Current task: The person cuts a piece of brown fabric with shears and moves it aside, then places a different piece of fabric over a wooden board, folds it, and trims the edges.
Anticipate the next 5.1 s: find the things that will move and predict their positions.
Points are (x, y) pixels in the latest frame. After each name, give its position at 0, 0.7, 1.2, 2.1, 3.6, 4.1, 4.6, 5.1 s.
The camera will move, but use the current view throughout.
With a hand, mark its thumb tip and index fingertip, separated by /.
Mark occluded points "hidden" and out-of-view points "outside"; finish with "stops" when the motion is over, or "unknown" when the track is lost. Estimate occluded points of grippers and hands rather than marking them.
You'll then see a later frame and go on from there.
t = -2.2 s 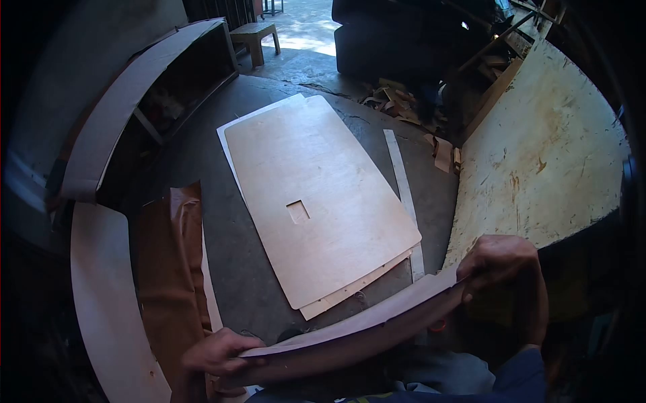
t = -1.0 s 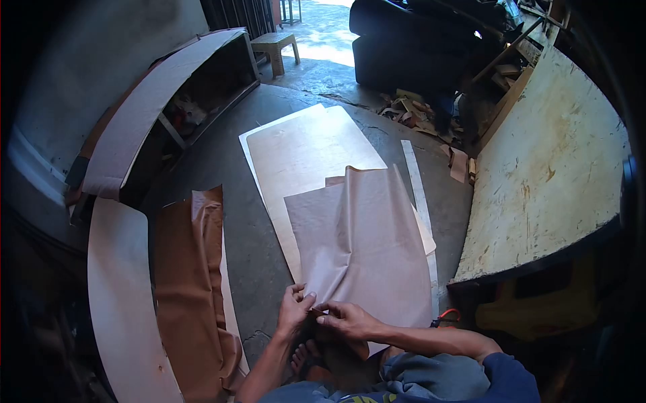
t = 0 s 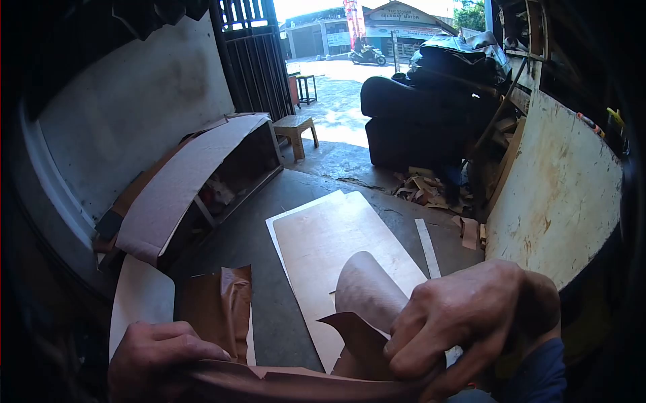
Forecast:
brown faux leather sheet: (358, 327) (325, 286) (337, 297) (345, 268) (362, 293) (354, 318) (325, 219) (338, 279)
plywood panel with square cutout: (338, 240) (338, 240) (338, 240) (338, 240) (370, 207) (368, 225) (356, 328) (356, 328)
left hand: (216, 372)/(218, 354) (157, 297)/(143, 281) (193, 251)/(206, 247) (303, 353)/(308, 344) (323, 363)/(319, 362) (290, 385)/(293, 388) (201, 252)/(208, 246) (268, 340)/(270, 343)
right hand: outside/(405, 390) (503, 205)/(498, 196) (421, 211)/(413, 205) (432, 293)/(429, 289) (450, 306)/(450, 302) (441, 343)/(444, 335) (444, 206)/(441, 197) (423, 308)/(421, 305)

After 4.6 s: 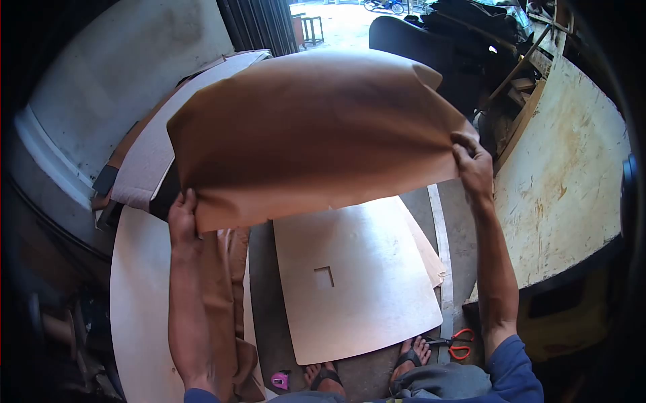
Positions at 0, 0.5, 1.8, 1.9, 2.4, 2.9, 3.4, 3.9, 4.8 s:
brown faux leather sheet: (318, 141) (336, 217) (335, 249) (332, 249) (214, 283) (218, 299) (225, 298) stops
quilted brown sheet with pale backing: (149, 151) (149, 151) (149, 151) (149, 151) (149, 151) (149, 151) (149, 151) (156, 123) (350, 226)
left hand: (189, 189)/(197, 182) (263, 282)/(266, 285) (276, 311)/(280, 322) (265, 308)/(270, 320) (145, 327)/(150, 337) (237, 336)/(219, 328) (147, 227)/(162, 229) (163, 164)/(167, 162) (372, 333)/(379, 337)
right hand: (456, 145)/(453, 135) (425, 257)/(423, 253) (433, 284)/(433, 293) (430, 283)/(430, 293) (311, 367)/(306, 355) (383, 307)/(383, 304) (378, 318)/(380, 314) (382, 327)/(382, 324) (405, 296)/(402, 291)

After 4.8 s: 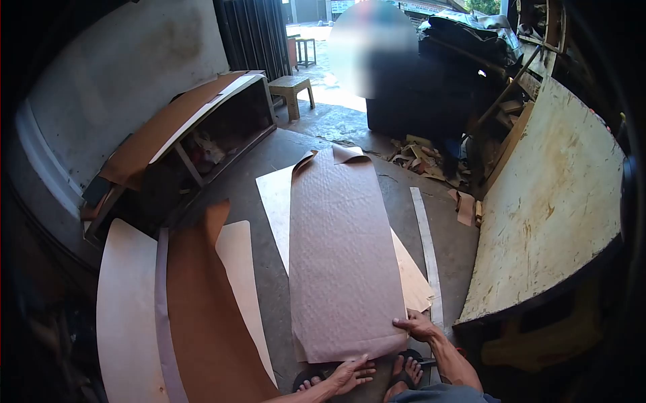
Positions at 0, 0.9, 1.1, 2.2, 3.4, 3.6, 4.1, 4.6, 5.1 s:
quilted brown sheet with pale backing: (341, 252) (332, 249) (334, 250) (331, 247) (331, 249) (330, 249) (323, 252) (307, 249) (304, 250)
left hand: (364, 356)/(371, 359) (318, 327)/(316, 324) (318, 333)/(316, 329) (316, 337)/(320, 340) (318, 342)/(317, 343) (316, 342)/(316, 344) stops
right hand: (396, 320)/(392, 314) (408, 299)/(416, 289) (407, 304)/(413, 299) (411, 302)/(413, 302) (411, 300)/(415, 300) (410, 302)/(414, 302) (363, 312)/(364, 308) (320, 340)/(322, 336) (316, 340)/(319, 337)

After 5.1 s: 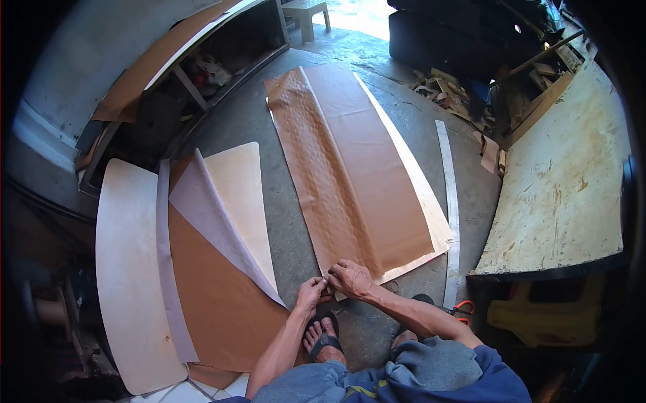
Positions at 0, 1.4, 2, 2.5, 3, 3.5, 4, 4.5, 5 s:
quilted brown sheet with pale backing: (321, 173) (312, 166) (317, 170) (337, 173) (337, 166) (328, 168) (329, 172) stops
orange-handled shears: (459, 309) (459, 309) (459, 309) (459, 309) (452, 317) (457, 313) (395, 294) (390, 295) (460, 309)
left hand: (325, 278)/(327, 281) (330, 274)/(328, 283) (329, 275)/(329, 283) (367, 265)/(369, 259) (387, 269)/(385, 266) (380, 267)/(380, 263) (382, 266)/(381, 255) (379, 263)/(375, 248) (334, 251)/(325, 243)
right hand: (331, 278)/(333, 274) (339, 151)/(345, 153) (355, 200)/(363, 196) (417, 281)/(422, 282) (458, 329)/(465, 315) (451, 322)/(459, 320) (387, 300)/(403, 304) (381, 301)/(398, 306) (456, 321)/(468, 316)

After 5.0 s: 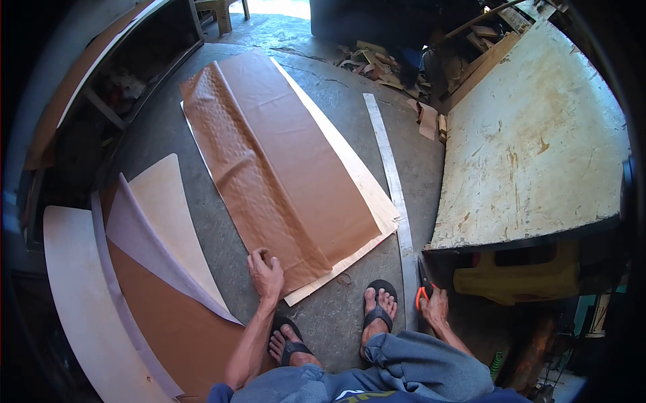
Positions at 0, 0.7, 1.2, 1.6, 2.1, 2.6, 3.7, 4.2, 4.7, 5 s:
quilted brown sheet with pale backing: (244, 176) (240, 175) (278, 180) (275, 174) (273, 171) stops
orange-handled shears: (423, 286) hidden hidden hidden hidden hidden (436, 294) (423, 288) (375, 294) (364, 282)
left hand: (272, 257)/(261, 250) (267, 267)/(259, 263) (275, 278)/(262, 275) (274, 272)/(257, 272) (265, 266)/(259, 267) (265, 266)/(258, 269) (304, 283)/(297, 274) (325, 273)/(323, 266) (327, 272)/(323, 263) (331, 269)/(327, 260)
right hand: (422, 298)/(434, 291) (292, 236)/(294, 232) (372, 209)/(374, 206) (370, 218)/(375, 214) (367, 216)/(372, 213) (370, 222)/(374, 217) (435, 308)/(444, 298) (429, 300)/(437, 292) (373, 298)/(381, 304) (363, 286)/(369, 292)

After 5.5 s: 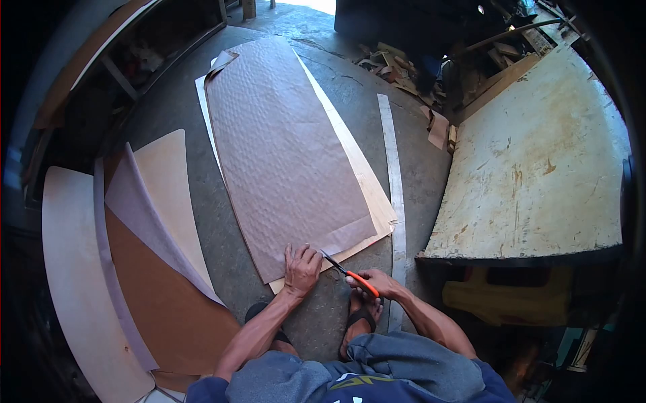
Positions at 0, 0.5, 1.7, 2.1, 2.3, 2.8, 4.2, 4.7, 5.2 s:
quilted brown sheet with pale backing: (281, 158) (279, 157) (280, 157) (283, 156) (282, 156) (283, 155) (291, 208) (295, 225) (298, 219)
smooth brown leather panel: hidden hidden hidden hidden hidden hidden (313, 346) (299, 237) (299, 224)
orange-handled shears: (349, 275) (348, 275) (405, 277) (413, 277) stops
left hand: (322, 260)/(320, 255) (322, 261)/(320, 256) (320, 259)/(319, 256) (317, 256)/(317, 253) (318, 255)/(319, 252) (316, 254)/(317, 252) (272, 359)/(271, 352) (249, 183)/(248, 178) (227, 147)/(212, 144)
right hand: (347, 279)/(355, 288) (346, 280)/(356, 286) (400, 289)/(413, 283) (324, 259)/(324, 249) (327, 259)/(327, 252) (324, 255)/(327, 248) (378, 330)/(371, 325) (349, 181)/(347, 174) (344, 163)/(342, 160)

